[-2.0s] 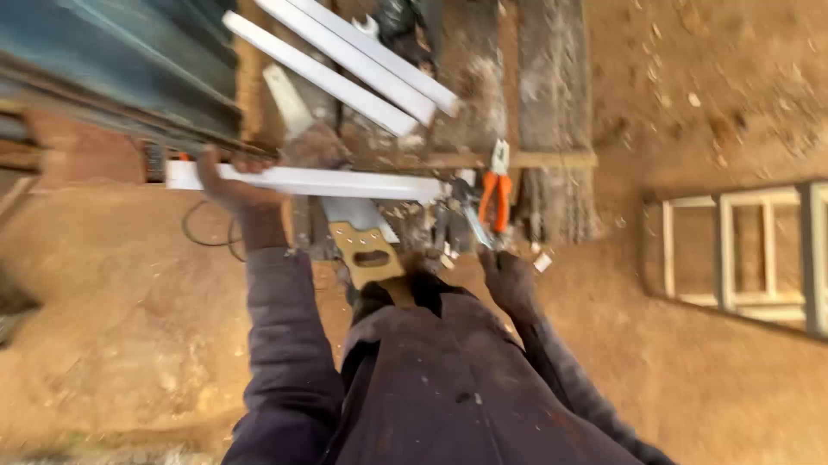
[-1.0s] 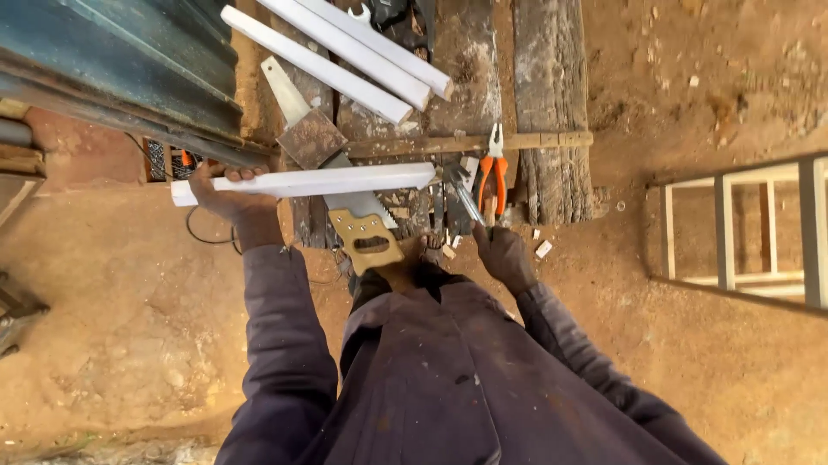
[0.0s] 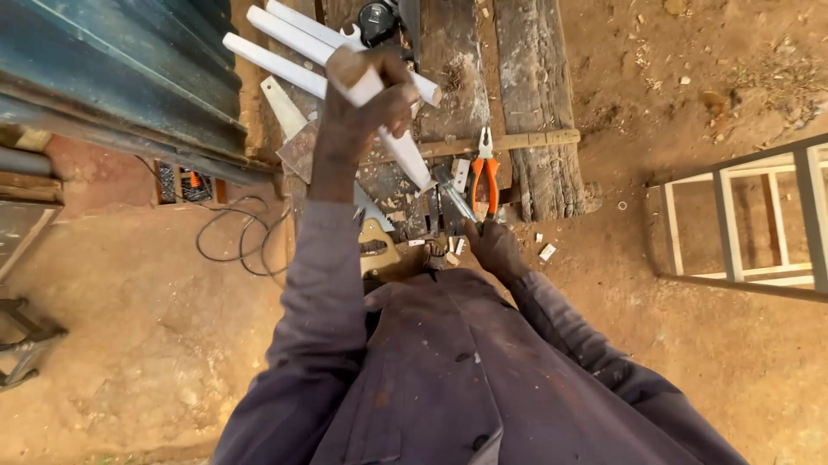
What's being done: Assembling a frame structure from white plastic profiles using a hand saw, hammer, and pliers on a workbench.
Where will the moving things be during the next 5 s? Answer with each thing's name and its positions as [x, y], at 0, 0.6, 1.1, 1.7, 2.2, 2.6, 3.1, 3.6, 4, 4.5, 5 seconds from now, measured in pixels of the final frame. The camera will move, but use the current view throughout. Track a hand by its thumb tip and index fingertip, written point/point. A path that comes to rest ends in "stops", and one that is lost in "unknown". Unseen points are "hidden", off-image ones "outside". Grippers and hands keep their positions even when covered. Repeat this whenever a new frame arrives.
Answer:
white plastic profile: [386, 123] [382, 120] [260, 123] [276, 202] [295, 228] [296, 231] [302, 234] [317, 244] [327, 247] [290, 252] [353, 228]
claw hammer with green handle: [467, 214] [490, 188] [469, 214] [469, 214] [469, 215] [481, 192] [515, 124] [515, 115] stops
left hand: [413, 92]/[408, 102] [382, 61]/[375, 72] [167, 53]/[176, 79] [167, 181]/[187, 203] [202, 241]/[219, 249] [225, 254]/[222, 277] [228, 256]/[230, 277] [236, 259]/[252, 271] [240, 254]/[256, 268] [274, 242]/[286, 231] [376, 271]/[400, 254]
right hand: [466, 224]/[482, 240] [485, 206]/[478, 227] [470, 233]/[467, 219] [468, 218]/[480, 248] [470, 222]/[481, 248] [476, 206]/[486, 235] [515, 136]/[525, 131] [413, 214]/[410, 198] [429, 217]/[424, 207] [460, 248]/[442, 223] [447, 230]/[437, 225]

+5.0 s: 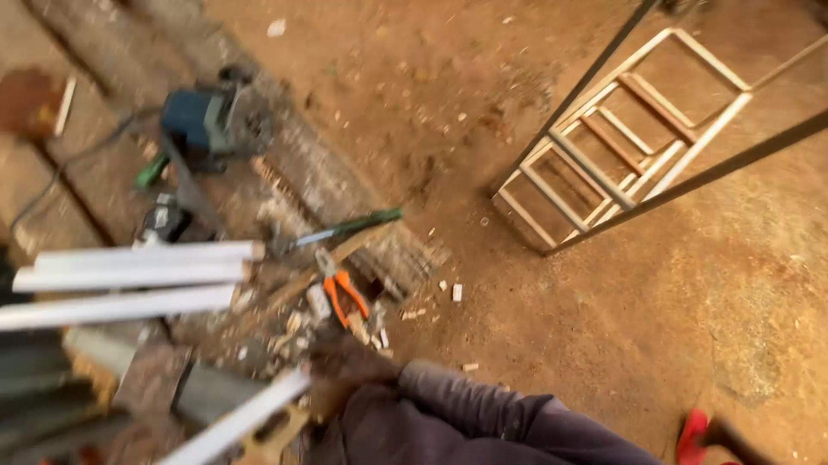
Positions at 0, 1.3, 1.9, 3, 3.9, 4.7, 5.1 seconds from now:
white plastic profile: [233, 426] outside outside outside outside [204, 408] [212, 368]
claw hammer with green handle: [336, 231] [336, 231] [336, 229] [310, 334] [328, 270] [348, 224] [348, 224]
left hand: [287, 446]/[302, 412] outside outside outside outside outside/[177, 456] [128, 433]/[185, 414]
right hand: [325, 367]/[315, 367] [314, 319]/[308, 319] [350, 233]/[351, 223] [307, 341]/[332, 351] [333, 280]/[348, 284] [289, 338]/[296, 331] [316, 330]/[312, 332]

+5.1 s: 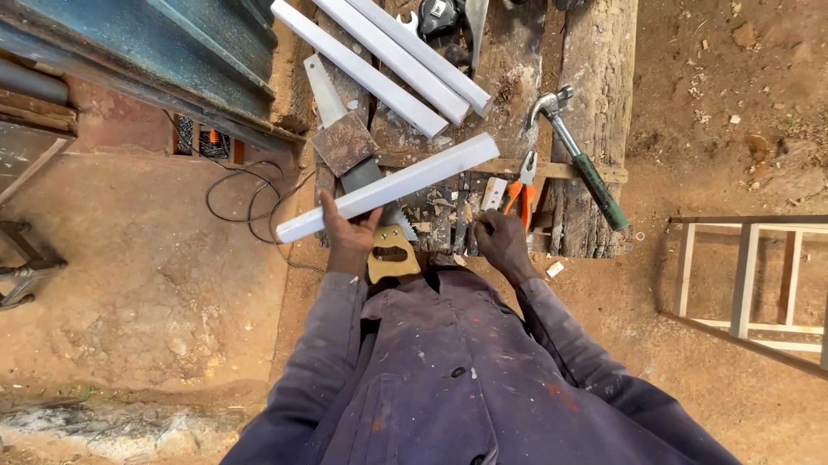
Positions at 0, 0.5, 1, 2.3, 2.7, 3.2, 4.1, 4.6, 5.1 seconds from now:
white plastic profile: [388, 189] [423, 147] stops
orange-handled pliers: [521, 190] [521, 190] [521, 190] [521, 190] [520, 193] [530, 240] [479, 255] [486, 268] [486, 260]
small wood piece: [459, 213] [474, 224] [458, 239] [453, 232] [449, 227] [449, 226] [451, 226] [461, 239] [461, 239]
left hand: [312, 189]/[343, 202] [450, 202]/[445, 190] [458, 243]/[461, 232] [458, 248]/[460, 222] [458, 240]/[456, 216] [454, 238]/[458, 214] [454, 240]/[459, 209] [466, 259]/[475, 221] [475, 257]/[475, 223]
right hand: [477, 225]/[472, 223] [481, 231]/[477, 228] [468, 234]/[464, 235] [489, 224]/[488, 215] [501, 206]/[528, 208] [512, 261]/[499, 226] [469, 264]/[473, 269] [463, 285]/[467, 289] [472, 264]/[473, 257]

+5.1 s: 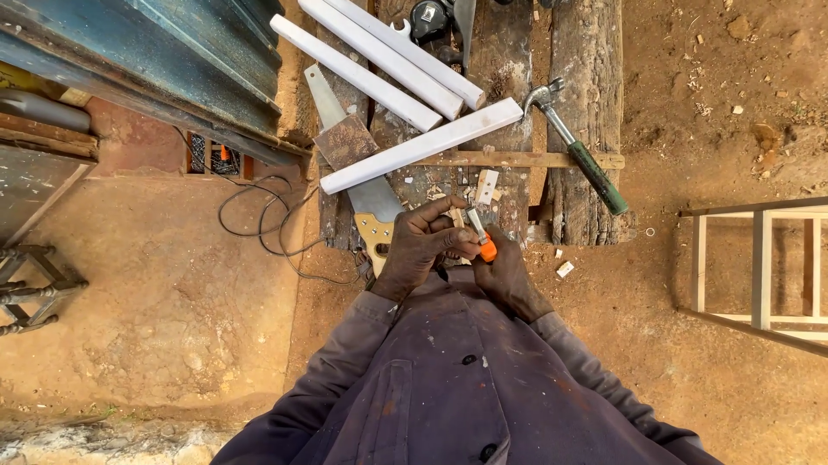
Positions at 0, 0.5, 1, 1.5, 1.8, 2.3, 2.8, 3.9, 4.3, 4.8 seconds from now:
claw hammer with green handle: [573, 145] [573, 145] [573, 145] [573, 145] [573, 145] [575, 142] [538, 193] [480, 227] [517, 200] [571, 143]
orange-handled pliers: [485, 245] [477, 246] [524, 211] [515, 169] stops
small wood piece: [455, 217] [449, 217] [429, 207] [447, 174] [449, 174] [452, 174] [458, 178] [459, 184] [460, 191] [463, 203]
left hand: [469, 233]/[468, 203] [462, 228]/[457, 207] [428, 209]/[433, 202] [449, 173]/[442, 173] [444, 180]/[439, 174] [450, 182]/[449, 167] [453, 181]/[453, 172] [454, 189]/[453, 182] [451, 180]/[450, 179] [458, 201]/[450, 192]
right hand: [472, 250]/[472, 244] [465, 258]/[473, 252] [505, 215]/[519, 224] [503, 189]/[528, 174] [513, 181]/[535, 178] [587, 178]/[598, 165] [535, 199]/[519, 213] [479, 222]/[474, 248] [519, 196]/[512, 221] [553, 146]/[576, 162]

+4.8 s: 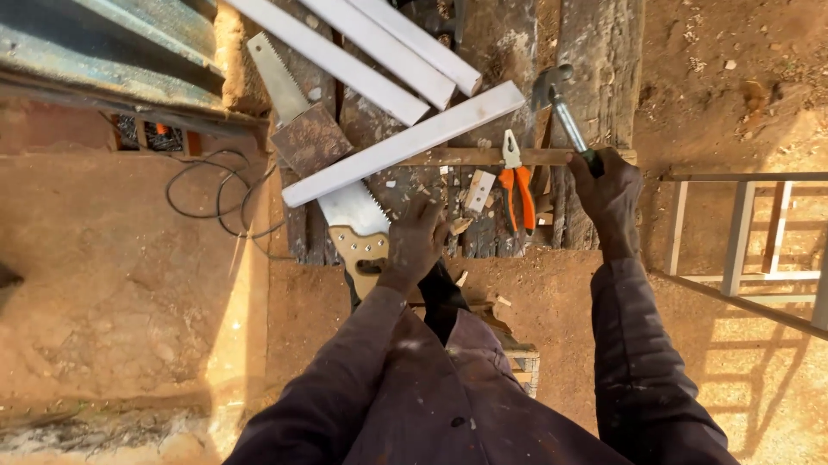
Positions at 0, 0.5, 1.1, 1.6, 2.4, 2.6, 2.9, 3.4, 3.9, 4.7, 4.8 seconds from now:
claw hammer with green handle: [582, 150] [566, 119] [575, 131] stops
orange-handled pliers: [515, 178] [515, 178] [526, 183] [471, 294] [462, 276] [463, 282] [457, 314] [523, 313] [554, 281] [569, 309] [578, 310]
small wood piece: [459, 225] [448, 214] [430, 245] [419, 249] [431, 254] [439, 275] [420, 293] hidden hidden hidden hidden
left hand: [453, 222]/[445, 213] [452, 220]/[448, 213] [430, 251]/[441, 227] [405, 235]/[432, 239] [445, 261]/[447, 268] [455, 285]/[455, 297] [426, 309]/[439, 295] [393, 312]/[414, 279] [402, 279]/[417, 251] [462, 272]/[466, 255] [493, 294]/[496, 276]
right hand: [562, 154]/[586, 170] [556, 130]/[582, 121] [526, 209]/[525, 199] [458, 320]/[455, 317] [450, 307]/[464, 270] [453, 318]/[461, 287] [465, 345]/[468, 323] [498, 342]/[498, 349] [534, 304]/[528, 301] [548, 326]/[543, 327] [556, 327]/[552, 326]

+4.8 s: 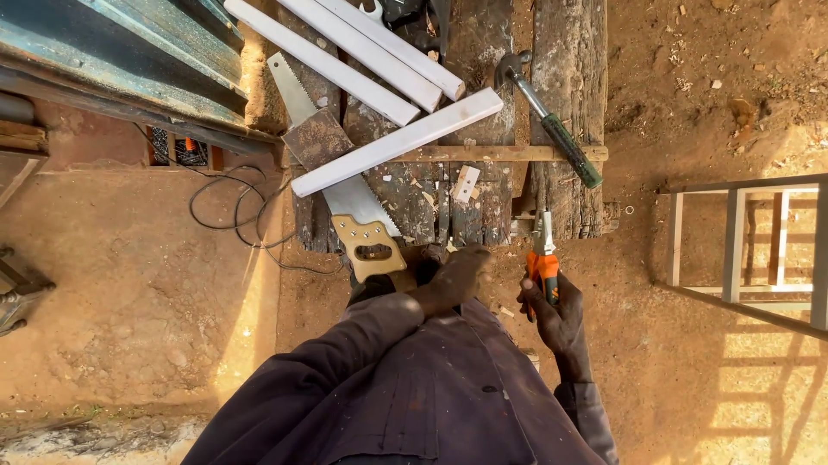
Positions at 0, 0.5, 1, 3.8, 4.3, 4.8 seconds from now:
orange-handled pliers: [545, 264] [563, 267] [546, 264] hidden hidden hidden
small white offcut with holes: [466, 183] [501, 219] hidden hidden hidden hidden
left hand: [481, 273]/[484, 256] [518, 257]/[500, 220] [454, 214]/[418, 173] [134, 183]/[137, 191] [231, 230]/[235, 242] [272, 227]/[273, 228]
right hand: [525, 279]/[524, 282] [544, 281]/[540, 282] [527, 279]/[524, 278] unknown

